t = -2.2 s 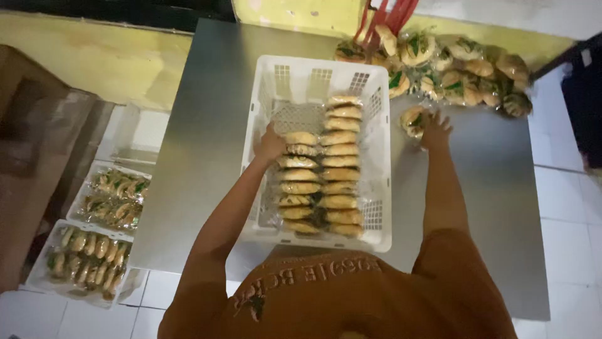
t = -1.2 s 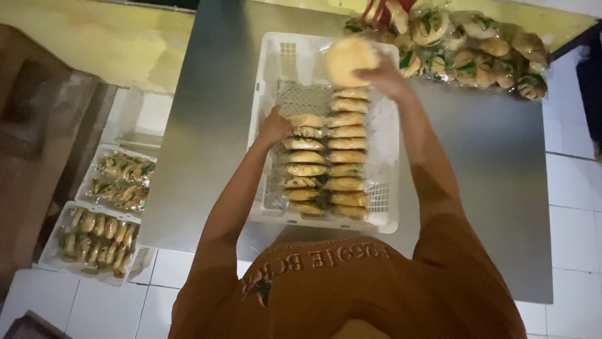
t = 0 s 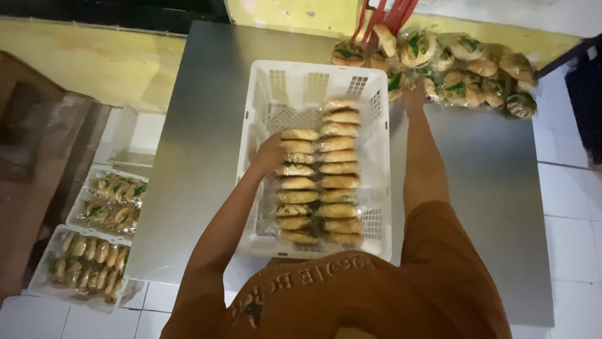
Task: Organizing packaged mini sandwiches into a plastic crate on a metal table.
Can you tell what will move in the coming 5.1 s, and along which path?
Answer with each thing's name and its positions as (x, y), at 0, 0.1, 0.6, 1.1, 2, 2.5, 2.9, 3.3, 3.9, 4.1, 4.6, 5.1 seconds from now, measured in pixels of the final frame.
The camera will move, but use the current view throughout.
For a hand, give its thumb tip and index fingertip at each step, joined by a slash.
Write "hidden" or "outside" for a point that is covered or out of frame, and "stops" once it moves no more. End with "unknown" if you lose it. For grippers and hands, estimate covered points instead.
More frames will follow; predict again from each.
wrapped mini sandwich: (396, 83) (396, 83) (402, 82) (347, 87) (302, 124) (306, 128) (303, 130) (306, 125) (309, 122) (311, 123) (313, 120) (317, 110)
wrapped mini sandwich: hidden hidden (385, 58) (385, 58) (385, 58) (385, 58) (385, 58) (385, 58) (385, 58) (393, 53) (369, 48) (315, 109)
left hand: (283, 148)/(283, 134) (284, 150)/(288, 135) (287, 154)/(285, 141) (290, 151)/(289, 138) (292, 160)/(279, 128) (310, 141)/(301, 122) (308, 144)/(303, 124) (302, 135)/(290, 115) (289, 127)/(285, 128) (288, 127)/(288, 127) (293, 115)/(293, 113) (300, 121)/(292, 110)
right hand: (408, 82)/(416, 71) (405, 84)/(411, 81) (422, 70)/(430, 63) (368, 73)/(371, 73) (317, 115)/(320, 122) (319, 122)/(325, 122) (327, 108)/(328, 114) (405, 52)/(413, 41) (398, 67)/(406, 64) (405, 51)/(405, 51) (394, 14)/(397, 10) (310, 107)/(305, 97)

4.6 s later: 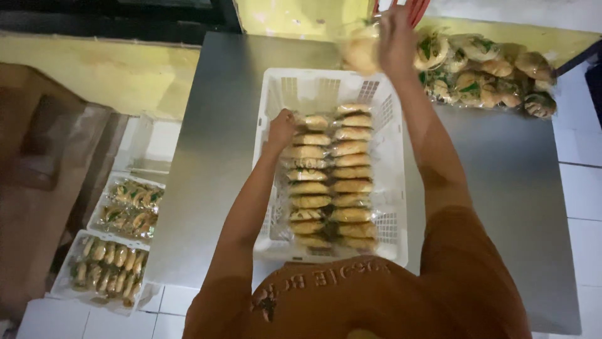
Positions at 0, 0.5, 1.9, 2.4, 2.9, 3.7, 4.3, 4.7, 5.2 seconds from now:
white plastic crate: (331, 165) (331, 165) (332, 157) (334, 152) (333, 148) (337, 153) (335, 157) (336, 147) (329, 132)
wrapped mini sandwich: (311, 123) (324, 109) stops
wrapped mini sandwich: (362, 52) (313, 113) (322, 93) stops
wrapped mini sandwich: hidden hidden hidden hidden (422, 132) (437, 194) stops
wrapped mini sandwich: hidden hidden hidden hidden hidden (590, 71) (583, 78) (560, 115) (517, 155)
wrapped mini sandwich: hidden hidden hidden hidden hidden hidden hidden (572, 143) (519, 220)
left hand: (292, 119)/(291, 117) (299, 124)/(292, 114) (293, 113)/(272, 96) (295, 112)/(276, 89) (297, 109)/(279, 90) (301, 110)/(284, 91) (299, 109)/(284, 90) (298, 104)/(283, 86) (305, 105)/(300, 80)
right hand: (384, 18)/(388, 14) (308, 111)/(303, 101) (441, 50)/(469, 36) (433, 57)/(465, 40) (410, 125)/(433, 116) (537, 80)/(574, 76) (508, 67)/(540, 56) (466, 125)/(493, 106) (414, 188)/(433, 168)

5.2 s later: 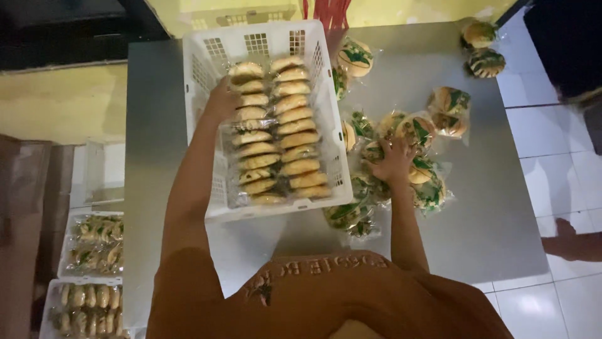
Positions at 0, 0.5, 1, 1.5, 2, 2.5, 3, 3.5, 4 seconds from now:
white plastic crate: (265, 121) (256, 115) (254, 132) (259, 138) (271, 139) (275, 145) (264, 129) stops
wrapped mini sandwich: (344, 213) (344, 213) (327, 214) (403, 200) (357, 166) (353, 176) (360, 165) (345, 164) (282, 161)
wrapped mini sandwich: (422, 172) (388, 180) stops
left hand: (240, 97)/(232, 74) (284, 197)/(283, 182) (286, 204)/(283, 203) (248, 120)/(260, 106) (257, 105)/(273, 111) (248, 85)/(262, 92) (242, 82)/(261, 91) (258, 96)/(271, 106) (255, 129)/(258, 110)
right hand: (364, 163)/(381, 141) (333, 211)/(343, 186) (329, 219)/(343, 201) (405, 203)/(414, 205) (371, 178)/(375, 183) (370, 186)/(375, 186) (373, 174)/(380, 173) (364, 168)/(369, 171) (299, 152)/(300, 146)

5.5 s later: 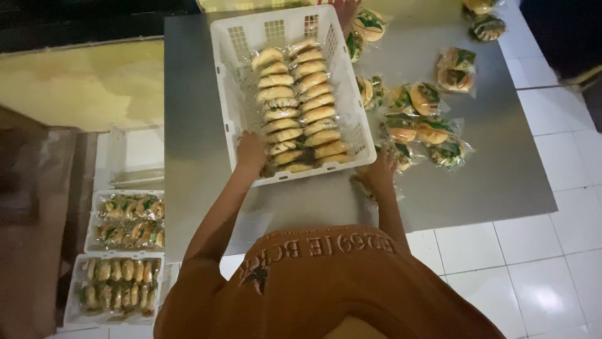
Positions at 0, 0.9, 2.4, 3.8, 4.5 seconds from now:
white plastic crate: (290, 94) (276, 94) (282, 89) (300, 85) (293, 86)
wrapped mini sandwich: (371, 177) (334, 105) (252, 129) stops
wrapped mini sandwich: (401, 128) (401, 128) (401, 128) (408, 117) (438, 103)
left hand: (259, 146)/(255, 141) (273, 172)/(268, 150) (282, 168)/(270, 161) (240, 134)/(229, 121) (247, 135)/(228, 117)
right hand: (352, 176)/(368, 147) (344, 106)/(353, 95) (261, 132)/(267, 109) (379, 134)/(401, 113) (442, 116)/(446, 105)

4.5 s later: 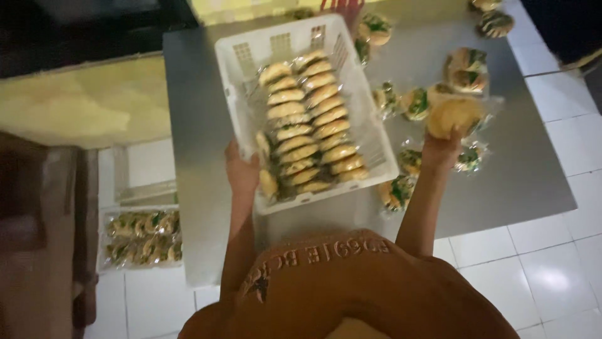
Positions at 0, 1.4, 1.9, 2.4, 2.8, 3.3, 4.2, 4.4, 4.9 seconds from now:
white plastic crate: (303, 113) (316, 107) (311, 111) (305, 114) (296, 114) (305, 113) (303, 115) stops
wrapped mini sandwich: (455, 117) (263, 109) (242, 111) stops
wrapped mini sandwich: (415, 103) (415, 103) (415, 103) (395, 80) (397, 41) (249, 57) (244, 75) (245, 78) (244, 80)
left hand: (255, 154)/(235, 137) (267, 154)/(248, 133) (260, 155)/(241, 134) (253, 159)/(233, 141) (251, 157)/(231, 138) (261, 159)/(241, 138) (259, 161)/(238, 141) stops
right hand: (458, 128)/(462, 115) (264, 110)/(263, 89) (350, 57)/(357, 44) (381, 58)/(388, 48) (400, 35)/(403, 35) (263, 56)/(262, 40) (246, 85)/(260, 62) (248, 86)/(265, 88) (256, 87)/(261, 71)

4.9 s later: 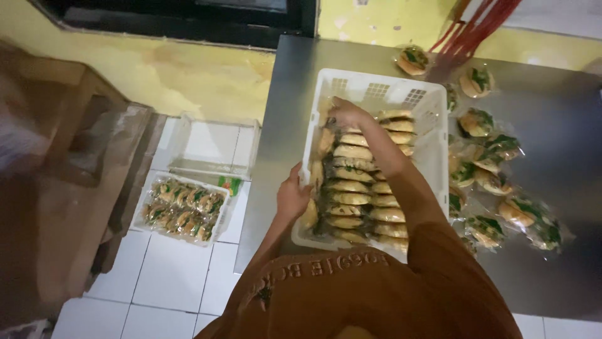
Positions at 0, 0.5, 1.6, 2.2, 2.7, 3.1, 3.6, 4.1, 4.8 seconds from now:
white plastic crate: (374, 162) (360, 163) (354, 168) (352, 167) (345, 160) stops
wrapped mini sandwich: (329, 110) (312, 118) stops
wrapped mini sandwich: (466, 153) (458, 169) (386, 124) (376, 125) (368, 217) (369, 222) (370, 220) (365, 219) (362, 224)
wrapped mini sandwich: (484, 230) (484, 230) (484, 230) (484, 230) (484, 230) (484, 230) (469, 216) (474, 185) (363, 191)
left hand: (311, 185)/(299, 161) (295, 185)/(283, 160) (289, 184)/(277, 162) (288, 187)/(273, 165) (317, 190)/(300, 167) (370, 232)/(365, 195) (362, 225)/(359, 197) (358, 230)/(351, 194) (363, 225)/(339, 183)
right hand: (329, 113)/(337, 99) (451, 173)/(467, 164) (377, 137)/(395, 99) (373, 140)/(374, 108) (365, 240)/(361, 205) (362, 239)/(361, 205) (455, 213)/(483, 201) (462, 191)/(483, 184) (352, 201)/(374, 181)

